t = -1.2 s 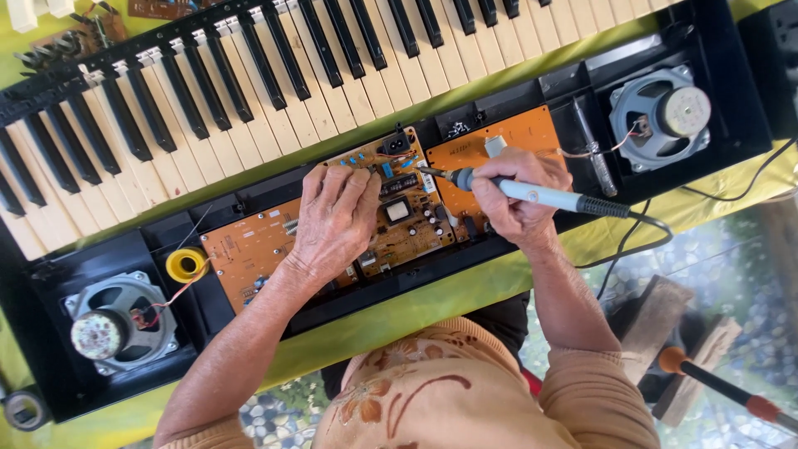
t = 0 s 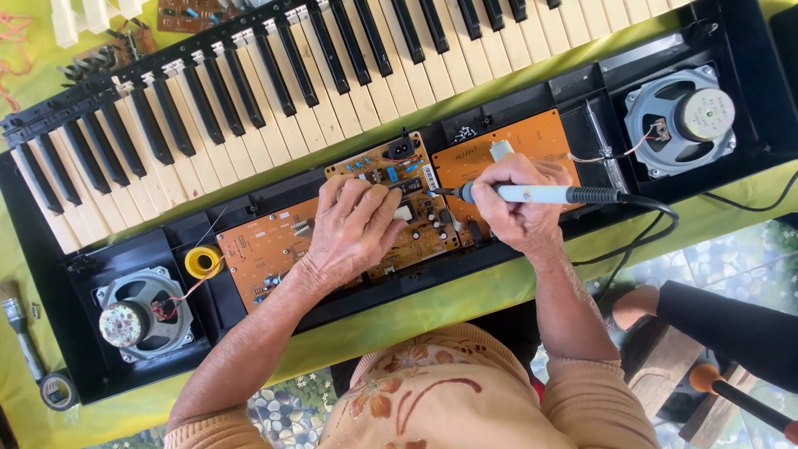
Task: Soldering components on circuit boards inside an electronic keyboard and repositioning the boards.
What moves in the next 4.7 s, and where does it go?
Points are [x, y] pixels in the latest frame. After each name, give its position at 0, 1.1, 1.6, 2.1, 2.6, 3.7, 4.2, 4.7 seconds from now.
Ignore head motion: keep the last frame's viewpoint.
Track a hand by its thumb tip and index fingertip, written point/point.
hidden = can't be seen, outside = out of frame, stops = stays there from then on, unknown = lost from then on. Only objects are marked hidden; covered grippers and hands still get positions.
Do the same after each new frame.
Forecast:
light blue soldering iron: [526, 193] [535, 163] [509, 187] [503, 191] [489, 194] [509, 179] [505, 180] [516, 187]
left hand: [401, 217]/[396, 197] [307, 265]/[301, 234] [401, 227]/[389, 194] [399, 227]/[383, 183] [399, 224]/[387, 184] [400, 220]/[389, 189] stops
right hand: [478, 172]/[483, 185] [480, 157]/[488, 172] [449, 181]/[463, 192] [442, 186]/[457, 200] [432, 188]/[446, 201] [457, 172]/[467, 186] [456, 172]/[466, 188] [468, 179]/[475, 192]

